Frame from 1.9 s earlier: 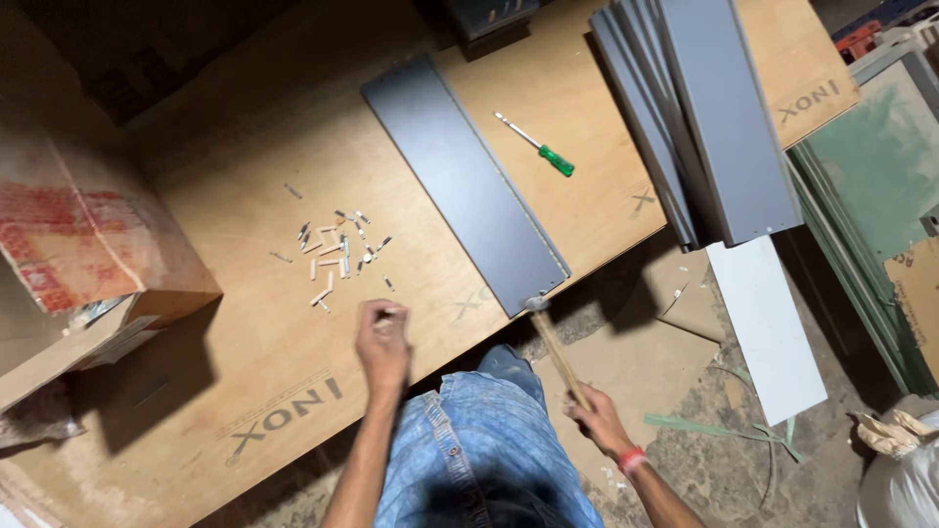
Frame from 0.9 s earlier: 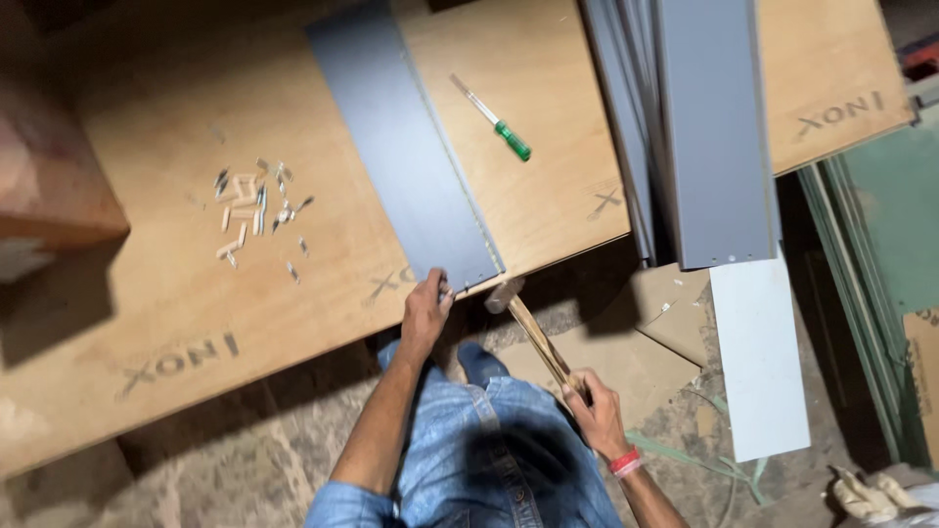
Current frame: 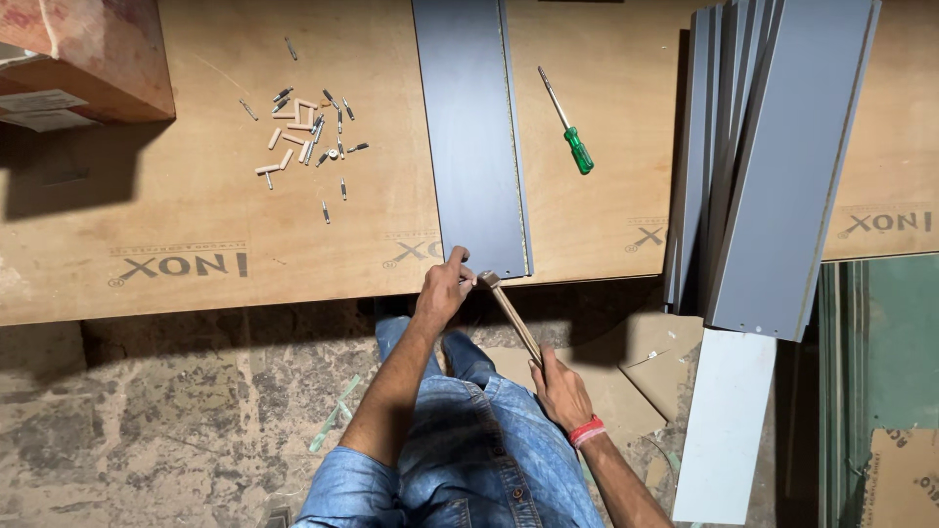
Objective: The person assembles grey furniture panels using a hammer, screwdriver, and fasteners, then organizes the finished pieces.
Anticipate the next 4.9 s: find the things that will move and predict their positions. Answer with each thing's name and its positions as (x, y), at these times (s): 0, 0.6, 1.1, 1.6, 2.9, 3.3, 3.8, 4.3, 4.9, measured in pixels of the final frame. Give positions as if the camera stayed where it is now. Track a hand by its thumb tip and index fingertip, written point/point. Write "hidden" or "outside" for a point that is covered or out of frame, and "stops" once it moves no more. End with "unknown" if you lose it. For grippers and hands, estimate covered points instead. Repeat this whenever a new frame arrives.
wooden-handled hammer: (518, 326) (526, 336) (515, 327) (523, 320) (500, 318) (528, 327) (572, 398) (585, 404) (574, 344)
small wooden dowel: (267, 169) (267, 169) (267, 169) (267, 169) (267, 169) (267, 169) (270, 165) (382, 219) (507, 279)
left hand: (472, 281)/(467, 257) (470, 281)/(466, 255) (462, 297)/(454, 246) (447, 298)/(440, 245) (308, 313)/(302, 299) (266, 214)/(251, 201) (283, 174)/(285, 174) (501, 275)/(500, 269) (503, 278)/(498, 270)
right hand: (533, 370)/(544, 350) (534, 374)/(545, 353) (532, 366)/(540, 355) (534, 364)/(543, 351) (516, 364)/(525, 352) (522, 372)/(533, 364) (537, 429)/(549, 431) (574, 438)/(586, 429) (590, 380)/(597, 370)

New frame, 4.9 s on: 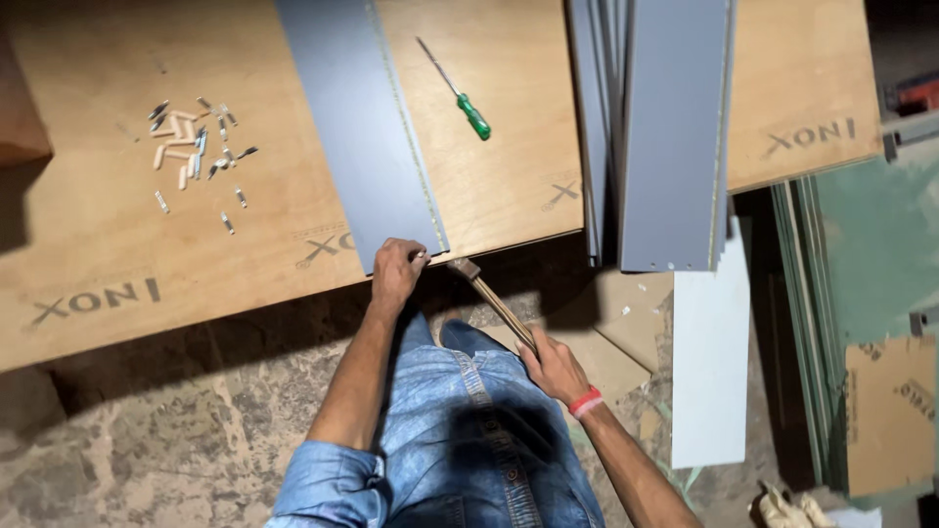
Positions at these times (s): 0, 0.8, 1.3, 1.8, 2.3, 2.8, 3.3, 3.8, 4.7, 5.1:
wooden-handled hammer: (502, 311) (486, 293) (491, 280) (508, 272) (495, 288) (478, 283) (527, 294) (509, 297) (476, 235) (457, 211)
grey furniture panel: (361, 125) (361, 125) (361, 125) (361, 125) (361, 125) (361, 125) (359, 123) (311, 178) (308, 186) (309, 186)
left hand: (426, 255)/(420, 248) (425, 256)/(430, 245) (399, 265)/(392, 246) (387, 268)/(386, 244) (378, 274)/(385, 243) (387, 268)/(385, 241) (357, 278)/(365, 265) (290, 275)/(246, 273) (336, 299)/(252, 249) (345, 284)/(266, 239)
right hand: (520, 345)/(528, 333) (499, 326)/(509, 316) (504, 320)/(515, 311) (509, 318)/(518, 311) (498, 322)/(509, 313) (490, 318)/(504, 316) (528, 337)/(534, 341) (505, 341)/(509, 348) (474, 276)/(491, 264) (355, 242)/(353, 247)

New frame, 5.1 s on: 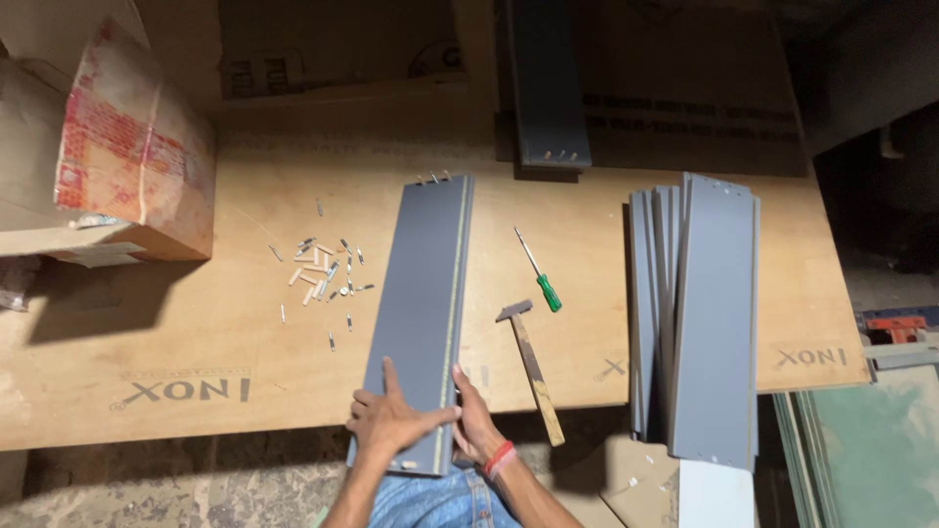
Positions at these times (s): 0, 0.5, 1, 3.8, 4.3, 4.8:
grey furniture panel: (418, 320) (427, 305) (449, 245) (550, 73) stops
small wooden dowel: hidden (418, 450) hidden (538, 184) stops
small wooden dowel: hidden (459, 448) (485, 419) (563, 183) (562, 177) (565, 184)
left hand: (451, 415)/(380, 361) (413, 367)/(395, 366) (420, 348)/(408, 343) unknown
right hand: (454, 376)/(443, 378) (482, 353)/(466, 363) (496, 335)/(491, 353) (572, 146)/(578, 161) (571, 135)/(568, 152) (570, 151)/(573, 155)

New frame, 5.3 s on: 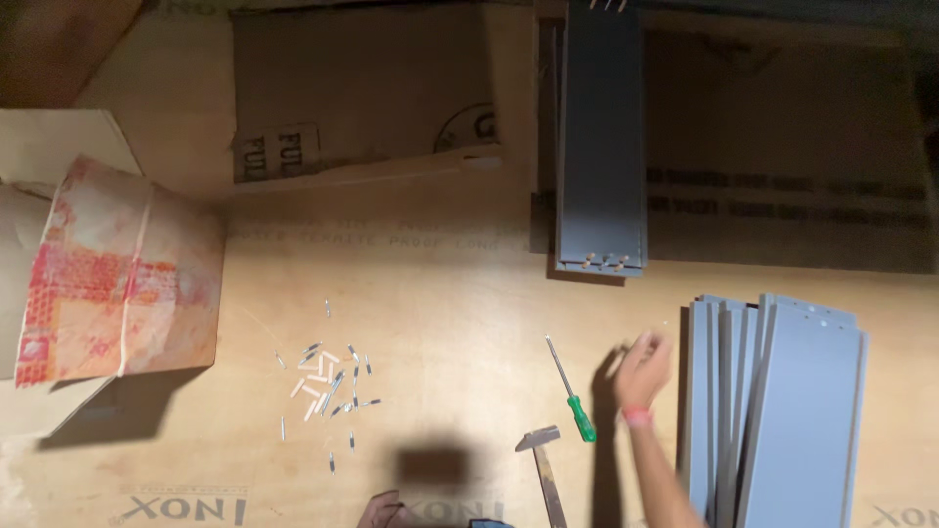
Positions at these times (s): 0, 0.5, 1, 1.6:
wooden-handled hammer: (547, 481) (538, 482) (494, 509) (465, 469)
left hand: (412, 479)/(403, 467) (372, 488)/(373, 475) (324, 435)/(313, 421) outside/(374, 508)
right hand: (639, 337)/(642, 337) (532, 507)/(555, 501) outside (456, 519)/(484, 491)

